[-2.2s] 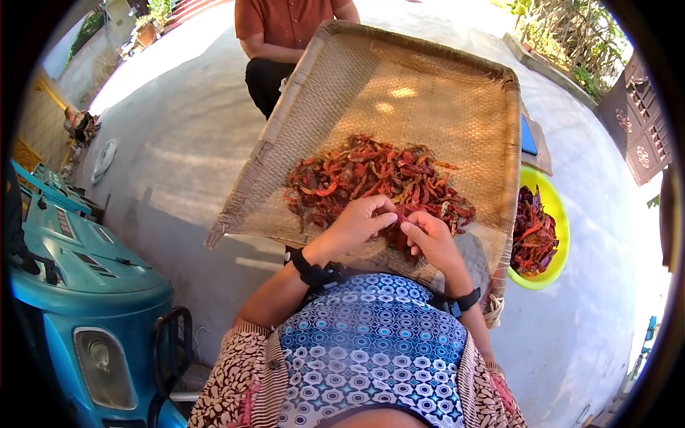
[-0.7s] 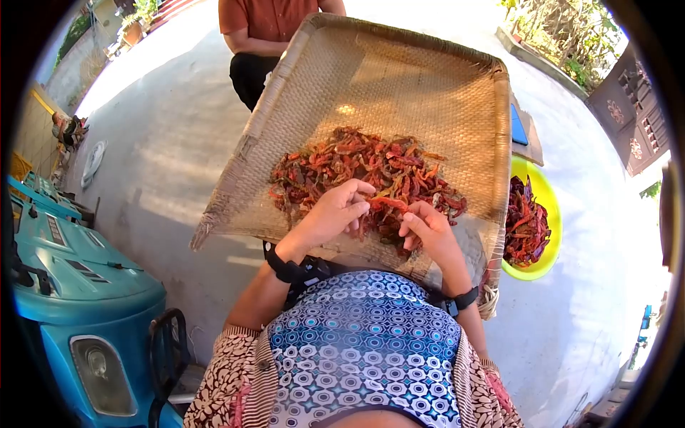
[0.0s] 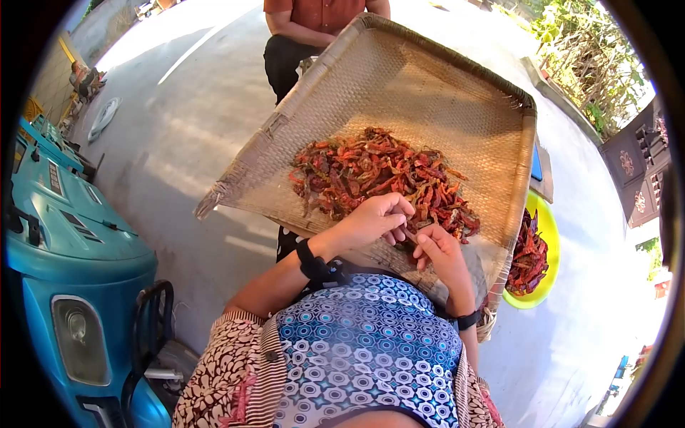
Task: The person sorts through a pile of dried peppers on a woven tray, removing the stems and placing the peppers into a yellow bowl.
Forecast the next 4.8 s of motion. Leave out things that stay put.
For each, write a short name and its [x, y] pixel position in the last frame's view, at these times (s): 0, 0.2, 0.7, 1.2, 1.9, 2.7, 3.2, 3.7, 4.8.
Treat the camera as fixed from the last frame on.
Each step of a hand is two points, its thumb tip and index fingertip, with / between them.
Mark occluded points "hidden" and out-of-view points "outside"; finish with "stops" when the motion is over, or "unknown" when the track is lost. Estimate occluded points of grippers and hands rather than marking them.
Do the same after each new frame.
dried orange-red pepper: [410, 234] [436, 225] [474, 225] hidden hidden hidden hidden hidden hidden
dried red pepper: hidden hidden hidden hidden [448, 197] [539, 211] hidden hidden hidden
left hand: [404, 217]/[409, 214] [393, 206]/[396, 198] [395, 142]/[383, 118] [409, 177]/[402, 166] [385, 185]/[391, 171] [400, 225]/[409, 209] [413, 210]/[412, 204] [396, 178]/[398, 173] [415, 244]/[432, 231]
right hand: [420, 237]/[415, 241] [444, 231]/[438, 237] [480, 221]/[482, 220] [440, 190]/[442, 183] [455, 200]/[453, 188] [538, 231]/[532, 220] [461, 222]/[456, 215] [422, 216]/[434, 191] [485, 201]/[483, 197]

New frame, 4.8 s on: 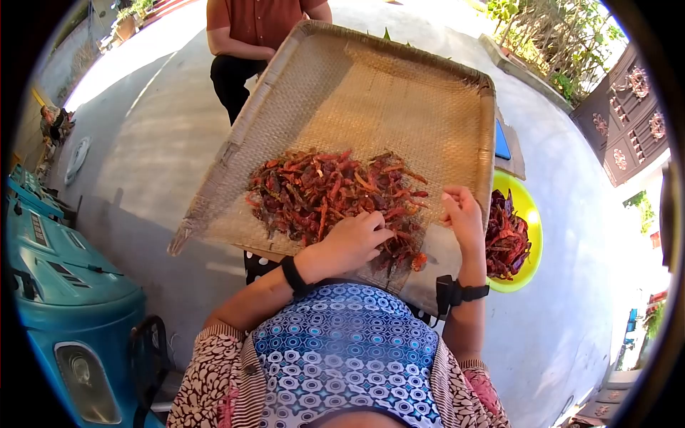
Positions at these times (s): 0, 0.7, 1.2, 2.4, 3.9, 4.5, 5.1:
dried red pepper: hidden [417, 208] [500, 189] hidden hidden hidden hidden
dark dried pepper: hidden [383, 159] [383, 159] [383, 159] [383, 159] [403, 156] hidden
left hand: [377, 250]/[391, 234] [375, 238]/[377, 208] [378, 231]/[384, 209] [365, 241]/[376, 219] [366, 242]/[375, 212] [365, 241]/[373, 221] [366, 241]/[359, 227]
right hand: [445, 195]/[444, 190] [426, 212]/[428, 210] [500, 202]/[494, 199] [515, 198]/[509, 195] [457, 174]/[461, 165] [415, 170]/[419, 164] [415, 193]/[416, 184]

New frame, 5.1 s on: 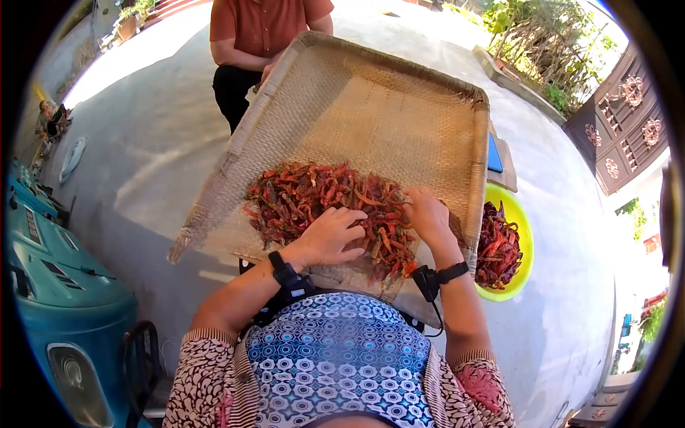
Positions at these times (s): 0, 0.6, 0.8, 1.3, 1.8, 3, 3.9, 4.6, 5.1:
dried red pepper: hidden [431, 232] [499, 220] hidden hidden hidden hidden hidden hidden
dark dried pepper: hidden hidden hidden hidden hidden [371, 216] [367, 233] [481, 225] hidden
left hand: [361, 251]/[354, 238] [359, 250]/[356, 236] [358, 248]/[359, 235] [355, 242]/[365, 226] [356, 241]/[361, 233] [358, 223]/[354, 218] [364, 238]/[361, 233] [345, 219]/[343, 217] [351, 234]/[347, 221]
right hand: [409, 205]/[410, 196] [438, 239]/[438, 234] [493, 227]/[497, 220] [386, 245]/[381, 237] [387, 245]/[390, 236] [488, 224]/[497, 214] [461, 230]/[461, 228] [483, 229]/[488, 224] [398, 247]/[403, 245]

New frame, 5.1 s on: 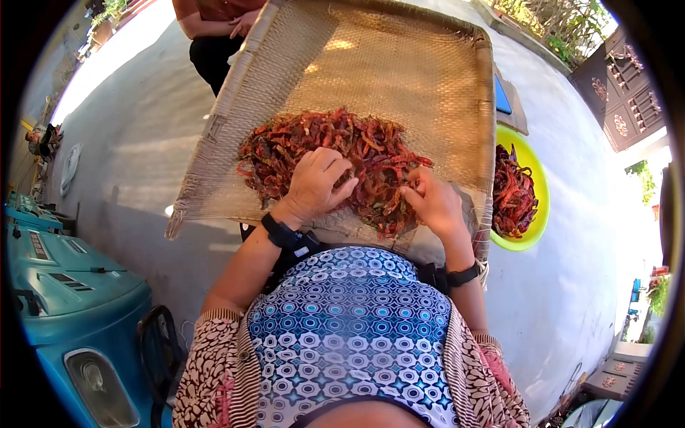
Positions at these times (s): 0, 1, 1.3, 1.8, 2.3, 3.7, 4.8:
dried red pepper: [405, 184] [515, 152] hidden hidden hidden hidden hidden
long dried red pepper: hidden hidden [415, 157] [406, 171] [483, 142] hidden hidden
dried red pepper: hidden hidden hidden hidden hidden [420, 166] [474, 151]
left hand: [353, 181]/[347, 167] [352, 178]/[344, 169] [352, 178]/[346, 169] [353, 178]/[347, 166] [364, 169]/[362, 157] [391, 168]/[393, 154] [383, 178]/[387, 166]
right hand: [407, 193]/[412, 190] [515, 165]/[508, 158] [423, 166]/[424, 154] [415, 176]/[419, 167] [491, 152]/[485, 148] [437, 162]/[432, 161] [479, 160]/[474, 158]

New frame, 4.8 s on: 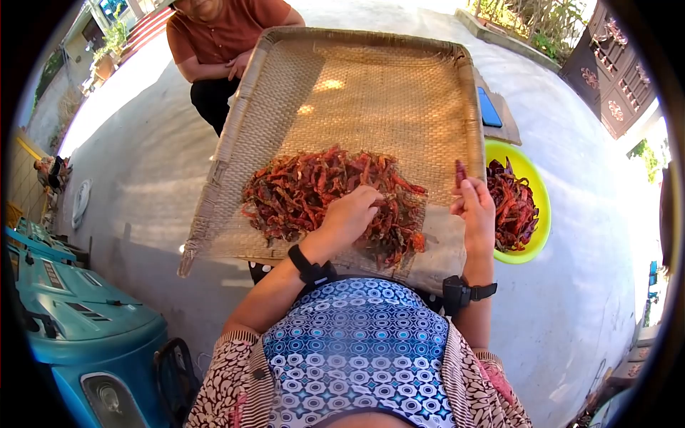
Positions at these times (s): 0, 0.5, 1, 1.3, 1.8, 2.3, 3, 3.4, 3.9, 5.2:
dried red pepper: hidden [384, 217] [366, 211] [369, 209] [503, 159] hidden hidden hidden hidden hidden
curved dried red pepper: hidden hidden hidden hidden hidden hidden hidden [358, 213] [434, 184] hidden
left hand: [376, 211]/[379, 199] [374, 219]/[376, 216] [360, 202]/[362, 204] [355, 196]/[356, 203] [358, 206]/[362, 190] [359, 211]/[366, 200] [359, 205]/[356, 202] [354, 200]/[353, 200] [355, 204]/[359, 197] [361, 214]/[359, 208]
right hand: [466, 183]/[462, 181] [409, 190]/[412, 183] [374, 218]/[375, 211] [379, 218]/[381, 216] [494, 171]/[481, 161] [375, 200]/[373, 198] [446, 189]/[448, 178] [360, 220]/[367, 216] [448, 181]/[441, 181] [402, 205]/[402, 203]

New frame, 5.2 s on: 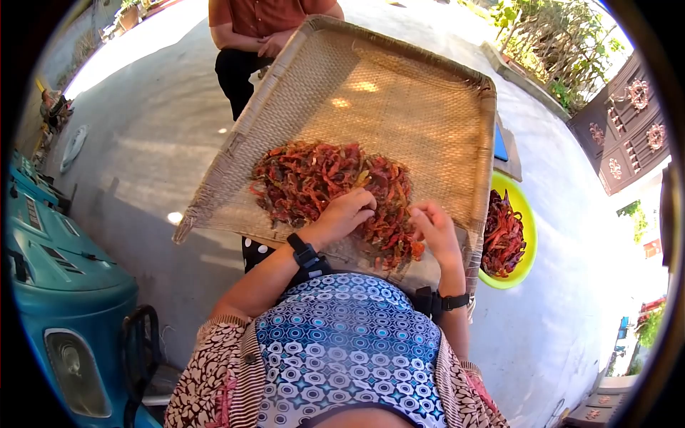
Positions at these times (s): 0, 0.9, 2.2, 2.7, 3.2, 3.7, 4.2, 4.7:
curved dried red pepper: hidden hidden hidden [378, 204] [430, 193] hidden hidden hidden
thin dried orange pepper: hidden hidden hidden hidden hidden [386, 218] [400, 203] [426, 214]
left hand: [370, 213]/[370, 208] [368, 205]/[370, 182] [370, 205]/[370, 198] [369, 206]/[371, 201] [370, 219]/[377, 210] [373, 214]/[376, 211] [370, 208]/[374, 203] [371, 173]/[381, 168]
right hand: [413, 213]/[412, 211] [427, 191]/[427, 187] [491, 199]/[482, 201] [381, 216]/[388, 219] [441, 202]/[440, 206] [399, 226]/[399, 218] [421, 211]/[419, 208] [444, 202]/[438, 201]

